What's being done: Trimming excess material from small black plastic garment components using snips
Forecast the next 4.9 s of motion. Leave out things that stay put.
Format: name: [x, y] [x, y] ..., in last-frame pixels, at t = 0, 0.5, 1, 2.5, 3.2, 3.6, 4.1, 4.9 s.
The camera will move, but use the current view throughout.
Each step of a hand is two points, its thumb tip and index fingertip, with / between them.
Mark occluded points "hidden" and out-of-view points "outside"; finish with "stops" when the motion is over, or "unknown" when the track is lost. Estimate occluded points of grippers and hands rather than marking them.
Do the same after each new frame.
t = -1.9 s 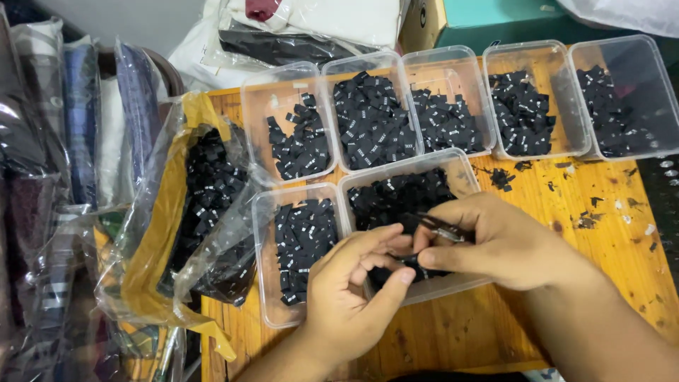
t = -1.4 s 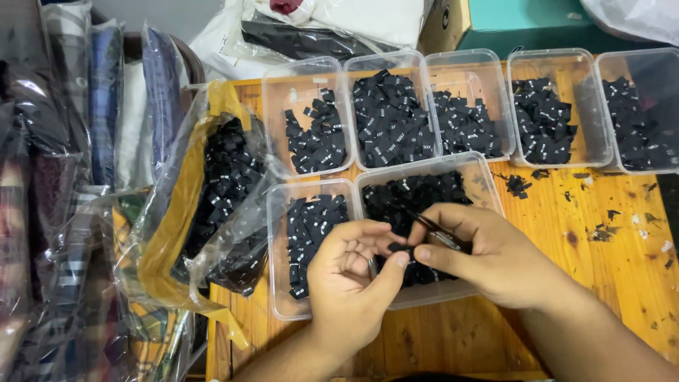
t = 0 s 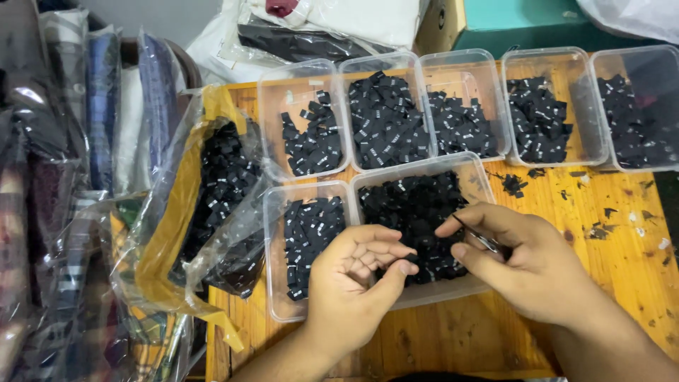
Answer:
black metal thread snips: [480, 238] [520, 205] [514, 221] [474, 249] stops
small black garment label: [411, 259] [452, 247] [467, 223] [465, 237] [468, 240] [470, 241] [468, 240] [471, 245]
left hand: [405, 262]/[396, 238] [452, 252]/[447, 228] [466, 227]/[468, 220] [462, 245]/[447, 234] [465, 247]/[450, 232] [466, 249]/[451, 235] [464, 247]/[446, 234] [467, 251]/[452, 237]
right hand: [456, 248]/[446, 238] [512, 207]/[501, 191] [500, 225]/[513, 221] [487, 263]/[470, 266] [489, 267]/[470, 266] [489, 266]/[468, 263] [491, 268]/[466, 261] [487, 269]/[473, 267]

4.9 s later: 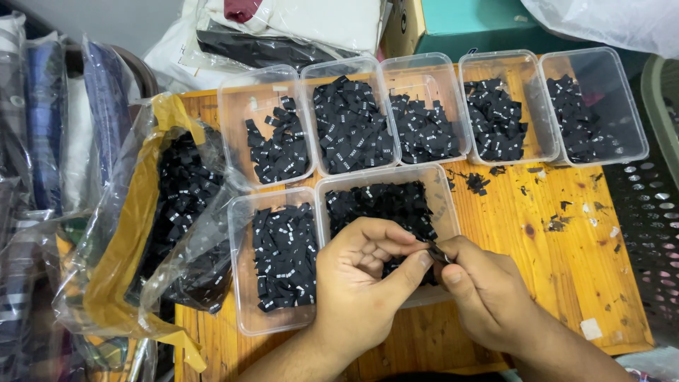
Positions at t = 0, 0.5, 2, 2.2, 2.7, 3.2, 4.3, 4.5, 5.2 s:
black metal thread snips: [439, 256] [441, 257] [493, 246] [494, 239] [491, 238] [494, 235] [495, 249] [481, 250] [472, 269]
small black garment label: [430, 248] [432, 250] [445, 252] [444, 253] [445, 255] [440, 249] [427, 257] [436, 248] [447, 267]
left hand: [427, 255]/[411, 241] [429, 257]/[413, 244] [440, 258]/[440, 238] [430, 257]/[442, 240] [441, 270]/[441, 236] [434, 265]/[439, 227] [440, 262]/[431, 257] [437, 261]/[438, 247] [440, 268]/[443, 274]
right hand: [449, 271]/[438, 268] [449, 272]/[440, 270] [456, 252]/[462, 258] [459, 250]/[465, 256] [458, 247]/[464, 256] [457, 248]/[460, 242] [471, 257]/[460, 234] [496, 254]/[453, 248] [465, 281]/[446, 268]

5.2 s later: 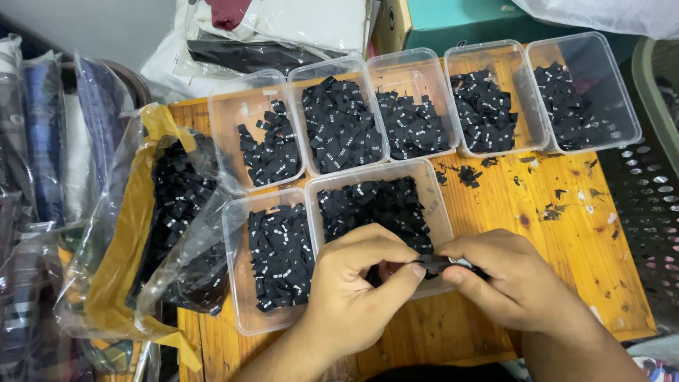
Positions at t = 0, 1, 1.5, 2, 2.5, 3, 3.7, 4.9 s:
black metal thread snips: [456, 263] [456, 263] [471, 251] [472, 207] [462, 206] [459, 209] [465, 212] [442, 263]
small black garment label: [428, 262] [426, 260] [430, 261] [430, 207] [425, 206] [423, 210] [425, 213] [404, 261]
left hand: [420, 263]/[423, 269] [418, 261]/[422, 267] [435, 273]/[425, 227] [363, 219]/[372, 210] [349, 273]/[353, 274] [349, 263]/[357, 268] [397, 267]/[396, 264] [393, 271]/[401, 232]
right hand: [449, 275]/[433, 263] [446, 270]/[435, 265] [439, 261]/[437, 257] [445, 208]/[449, 202] [439, 206]/[442, 201] [438, 210]/[440, 205] [437, 214]/[437, 211] [415, 265]/[412, 255]

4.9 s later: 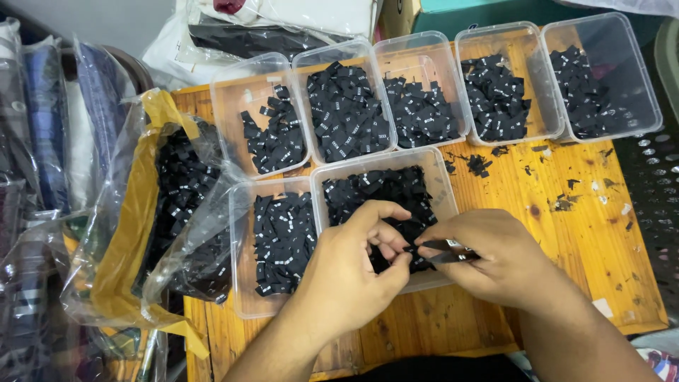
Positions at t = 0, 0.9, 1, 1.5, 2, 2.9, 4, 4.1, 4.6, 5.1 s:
black metal thread snips: [452, 253] [459, 256] [466, 252] [470, 244] [438, 239] [440, 246] [439, 244] [438, 243] [442, 249] [445, 240]
small black garment label: [413, 250] [419, 256] [424, 252] [402, 233] [411, 231] [414, 238] [415, 236] [416, 236] [416, 242] [419, 235]
left hand: [402, 260]/[410, 220] [413, 256]/[406, 227] [420, 256]/[415, 225] [405, 241]/[397, 244] [407, 239]/[408, 227] [409, 243]/[408, 238] [410, 245]/[411, 237] [411, 246]/[411, 238] [411, 248]/[414, 245] [408, 245]/[412, 235]
right hand: [424, 254]/[421, 245] [429, 268]/[428, 248] [433, 262]/[437, 252] [453, 251]/[432, 237] [450, 253]/[432, 246] [443, 257]/[432, 251] [442, 256]/[424, 250] [443, 257]/[425, 250] [439, 259]/[425, 254] [451, 251]/[434, 247]

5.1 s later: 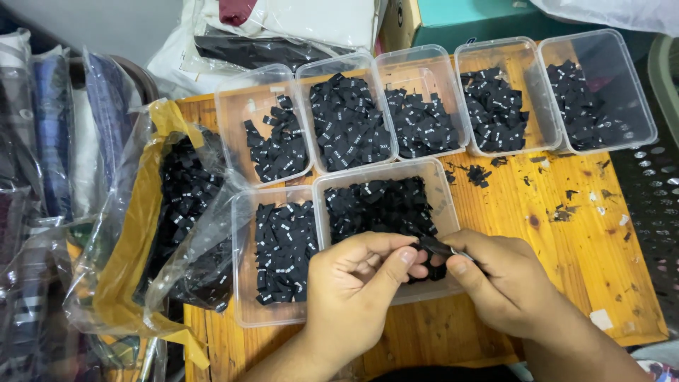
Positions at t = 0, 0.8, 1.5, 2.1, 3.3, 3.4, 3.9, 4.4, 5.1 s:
black metal thread snips: [446, 250] [441, 256] [444, 259] [446, 260] [484, 251] [483, 251] [479, 258] [470, 240] [452, 255]
small black garment label: [420, 245] [418, 247] [420, 251] [422, 252] [434, 239] [439, 240] [438, 259] [416, 253] [411, 241]
left hand: [410, 255]/[414, 245] [411, 257]/[413, 250] [411, 259]/[413, 253] [415, 261]/[414, 256] [413, 275]/[433, 225] [417, 282]/[436, 228] [436, 274]/[439, 233] [409, 253]/[420, 248] [404, 249]/[407, 233]
right hand: [451, 261]/[434, 257] [441, 267]/[427, 262] [442, 272]/[426, 262] [442, 274]/[430, 265] [452, 260]/[458, 259] [450, 262]/[475, 273] [449, 267]/[470, 278] [485, 247]/[455, 229] [443, 268]/[435, 249]

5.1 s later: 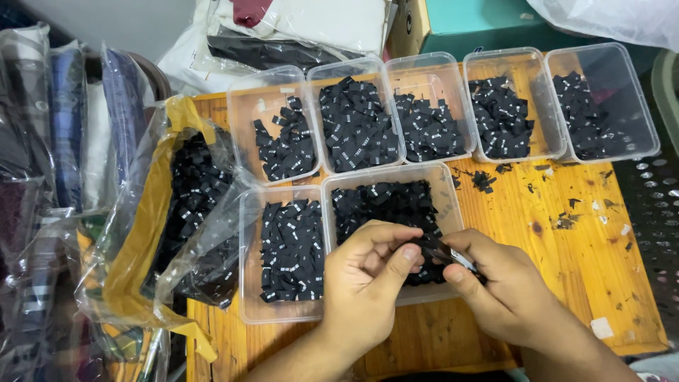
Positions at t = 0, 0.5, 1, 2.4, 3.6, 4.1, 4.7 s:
black metal thread snips: [458, 258] [484, 247] [500, 227] [439, 259] [442, 263] [443, 259] [481, 251]
small black garment label: [420, 242] [433, 251] [422, 249] [419, 252] [421, 254] [428, 257] [434, 255]
left hand: [414, 250]/[417, 234] [429, 259]/[429, 246] [419, 254]/[422, 247] [415, 260]/[418, 253] [415, 262]/[419, 261] [419, 263]/[421, 258] [428, 266]/[420, 218]
right hand: [449, 270]/[441, 251] [450, 261]/[448, 246] [473, 231]/[476, 230] [440, 271]/[430, 271] [439, 274]/[428, 273] [451, 267]/[440, 269] [449, 254]/[449, 254]

